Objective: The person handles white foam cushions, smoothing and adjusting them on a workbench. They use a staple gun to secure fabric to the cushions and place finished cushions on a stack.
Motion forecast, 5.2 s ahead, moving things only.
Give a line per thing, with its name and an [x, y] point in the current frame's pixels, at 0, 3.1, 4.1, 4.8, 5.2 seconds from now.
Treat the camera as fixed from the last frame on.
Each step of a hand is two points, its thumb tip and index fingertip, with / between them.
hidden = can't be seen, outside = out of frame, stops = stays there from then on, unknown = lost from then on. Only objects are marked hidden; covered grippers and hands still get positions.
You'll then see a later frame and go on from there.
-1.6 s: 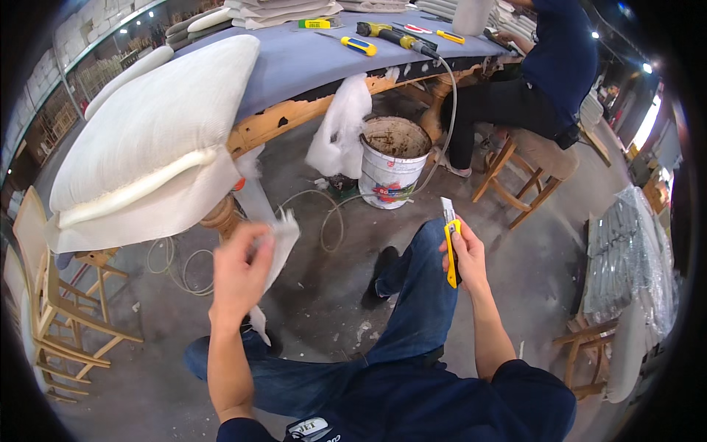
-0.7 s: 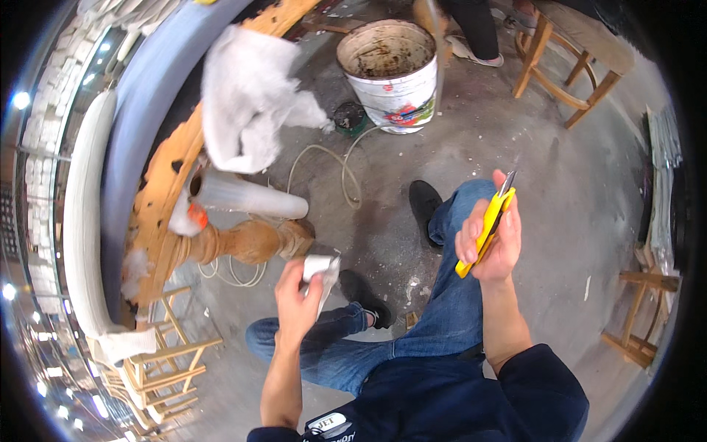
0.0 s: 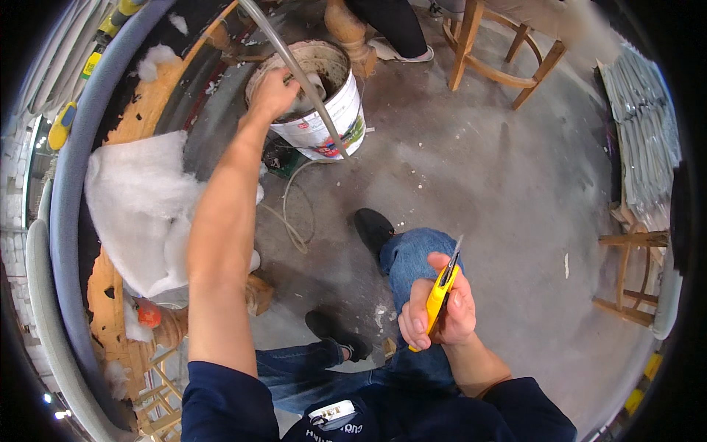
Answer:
yellow utility knife: [437, 298] [190, 51] [94, 55] stops
white fabric-covered seat cushion: [53, 326] [100, 331] [79, 341] [55, 311] [77, 312]
left hand: [297, 81]/[290, 68] [72, 366]/[80, 369] [81, 376]/[85, 375] [64, 368]/[77, 367] [59, 336]/[57, 327]
right hand: [461, 295]/[426, 249] [172, 29]/[166, 37] [91, 122]/[114, 105] unknown

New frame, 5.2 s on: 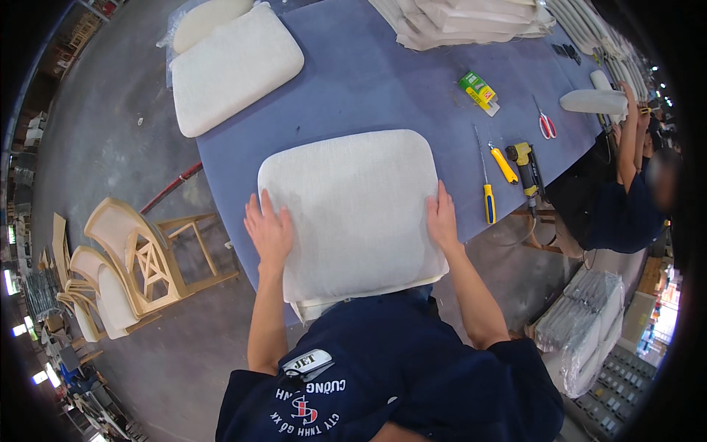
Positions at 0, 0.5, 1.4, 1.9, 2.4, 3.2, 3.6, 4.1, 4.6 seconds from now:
left hand: [283, 210]/[262, 192] [344, 195]/[324, 168] stops
right hand: [429, 199]/[440, 184] [321, 169]/[323, 145] [371, 132]/[374, 126] [339, 160]/[339, 139] [400, 133]/[409, 135] [435, 148]/[433, 164] [440, 200]/[436, 211] [451, 243]/[446, 257] [449, 160]/[439, 164]

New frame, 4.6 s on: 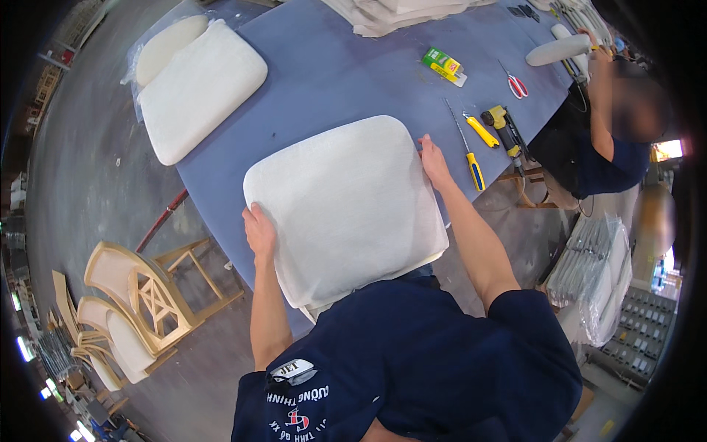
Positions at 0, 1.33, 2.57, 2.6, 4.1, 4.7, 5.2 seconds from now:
left hand: [253, 205]/[248, 209] [249, 180]/[247, 188] [250, 178]/[247, 181] [251, 179]/[248, 182] [253, 195]/[243, 195] [269, 250]/[266, 248] [267, 249]/[264, 246]
right hand: [426, 136]/[417, 142] [417, 140]/[419, 142] [399, 114]/[401, 127] [399, 114]/[401, 129] [413, 163]/[422, 149] [424, 188]/[428, 175] [423, 186]/[426, 174]

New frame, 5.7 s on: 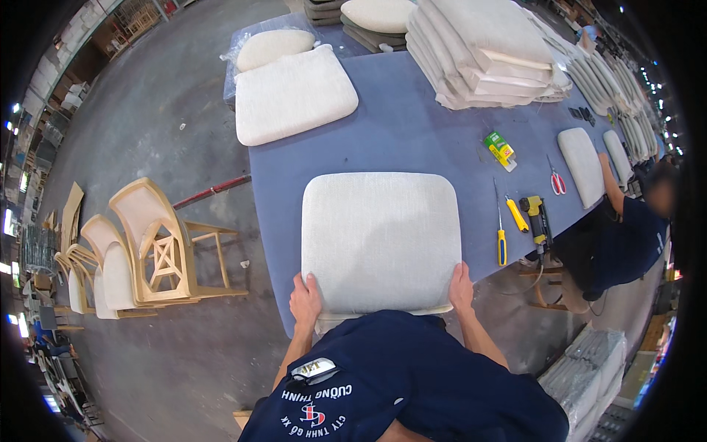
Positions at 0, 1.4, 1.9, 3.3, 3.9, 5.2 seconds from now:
left hand: [310, 276]/[301, 275] [298, 241]/[309, 250] [296, 280]/[306, 285] [300, 253]/[306, 259] [307, 249]/[315, 254] [321, 202]/[303, 192]
right hand: [459, 266]/[462, 262] [459, 266]/[457, 265] [459, 266]/[457, 265] [455, 249]/[439, 254] [454, 251]/[441, 254] [459, 257]/[455, 258]

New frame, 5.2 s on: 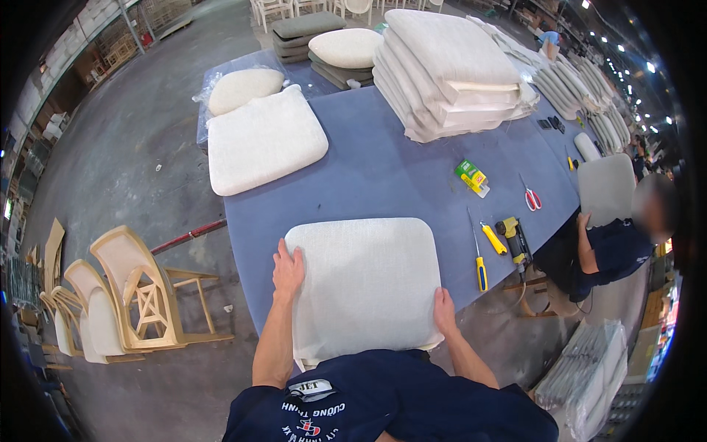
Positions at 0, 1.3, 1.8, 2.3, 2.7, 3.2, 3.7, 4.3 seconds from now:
left hand: [297, 250]/[279, 241] [291, 229]/[289, 231] [288, 231]/[287, 232] [284, 254]/[282, 257] [286, 288]/[286, 292] [282, 299]/[288, 303] [279, 272]/[281, 274] [278, 274]/[287, 280]

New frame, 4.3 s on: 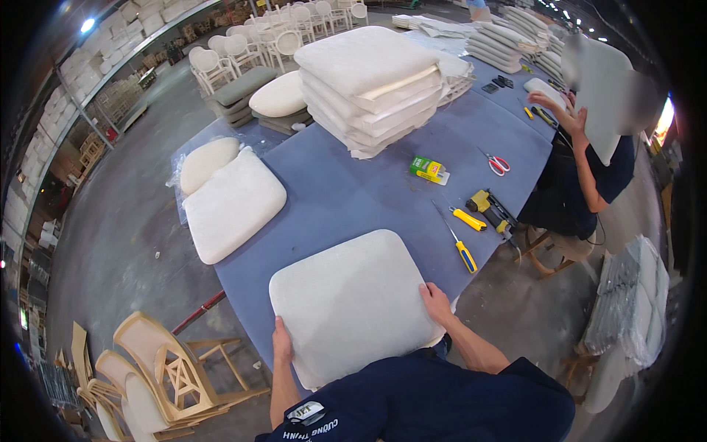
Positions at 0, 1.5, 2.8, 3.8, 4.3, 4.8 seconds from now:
white fabric-covered seat cushion: [353, 306] [356, 307] [424, 201] [518, 99] stops
left hand: [278, 318]/[290, 321] [277, 328]/[286, 329] [372, 182]/[368, 171] [420, 209]/[421, 208] [319, 292]/[322, 289] [238, 219]/[247, 226]
right hand: [423, 286]/[425, 288] [420, 287]/[423, 287] [484, 221]/[481, 212] [515, 167]/[499, 154] [385, 293]/[376, 283] [381, 304]/[373, 295]

